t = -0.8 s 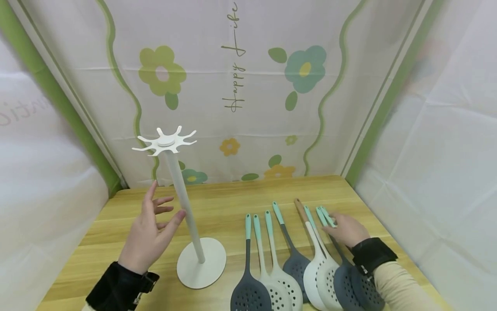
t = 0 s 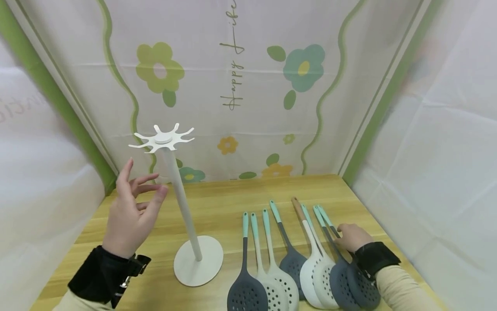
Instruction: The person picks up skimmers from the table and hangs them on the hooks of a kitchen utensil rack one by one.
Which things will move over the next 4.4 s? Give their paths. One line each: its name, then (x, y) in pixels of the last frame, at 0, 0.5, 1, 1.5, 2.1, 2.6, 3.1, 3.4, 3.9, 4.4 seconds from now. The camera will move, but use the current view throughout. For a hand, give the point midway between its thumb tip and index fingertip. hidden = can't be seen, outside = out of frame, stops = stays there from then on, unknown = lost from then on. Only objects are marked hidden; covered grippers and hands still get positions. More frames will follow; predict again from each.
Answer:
dark gray skimmer with mint handle: (343, 246) (345, 247) (342, 244) (333, 235) (322, 222) (315, 220) (313, 219) (313, 219) (311, 219) (308, 219)
left hand: (144, 175) (131, 158) (139, 143) (152, 138) stops
right hand: (339, 239) (340, 241) (339, 238) (332, 233) (320, 222) (314, 221) (310, 219) (310, 220) (307, 220) (304, 220)

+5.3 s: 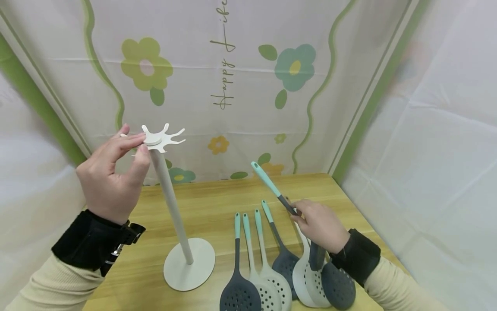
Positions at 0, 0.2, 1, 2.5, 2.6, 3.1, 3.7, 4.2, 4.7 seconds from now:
dark gray skimmer with mint handle: (297, 215) (297, 215) (292, 213) (283, 208) (282, 209) (279, 208) (269, 205) (266, 204) (261, 204)
right hand: (292, 215) (291, 214) (287, 211) (277, 209) (277, 209) (272, 208) (263, 205) (261, 204) (255, 204)

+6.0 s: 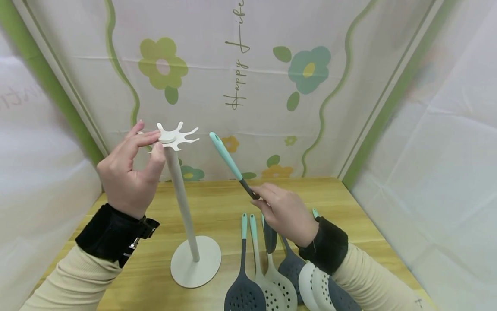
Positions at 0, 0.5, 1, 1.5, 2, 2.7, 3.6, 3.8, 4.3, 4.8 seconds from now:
dark gray skimmer with mint handle: (257, 200) (250, 198) (246, 200) (238, 202) (230, 203) (212, 203) stops
left hand: (154, 140) (154, 139) (154, 138) (153, 138) (154, 138) (156, 137) (179, 136) (183, 138) (182, 147) (186, 140)
right hand: (250, 199) (244, 199) (239, 201) (233, 204) (225, 207) (211, 215) (212, 222) (211, 223) (211, 223) (220, 224)

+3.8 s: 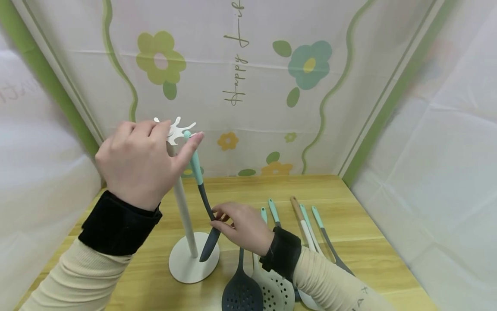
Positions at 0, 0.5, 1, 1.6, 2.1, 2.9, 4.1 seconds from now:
right hand: (209, 220) (209, 220) (218, 221) (234, 220) (245, 219) (256, 218) (278, 224)

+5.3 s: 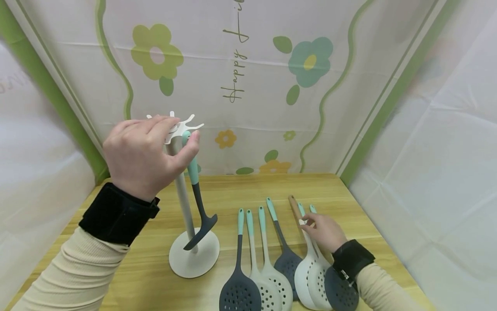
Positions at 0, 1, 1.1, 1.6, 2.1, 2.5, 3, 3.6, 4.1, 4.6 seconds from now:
right hand: (303, 226) (323, 232) (324, 235) (328, 241) (328, 244) stops

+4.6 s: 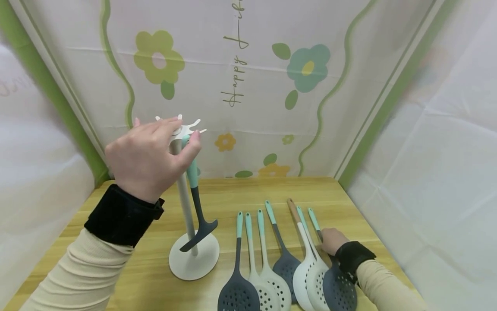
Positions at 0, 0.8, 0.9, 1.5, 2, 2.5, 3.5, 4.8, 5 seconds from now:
dark gray skimmer with mint handle: (327, 248) (323, 244) (321, 243) (316, 240) (315, 237) (310, 230) (304, 221) (300, 214) (300, 213)
right hand: (325, 249) (319, 244) (317, 242) (311, 240) (310, 236) (307, 229) (300, 220) (297, 214) (296, 213)

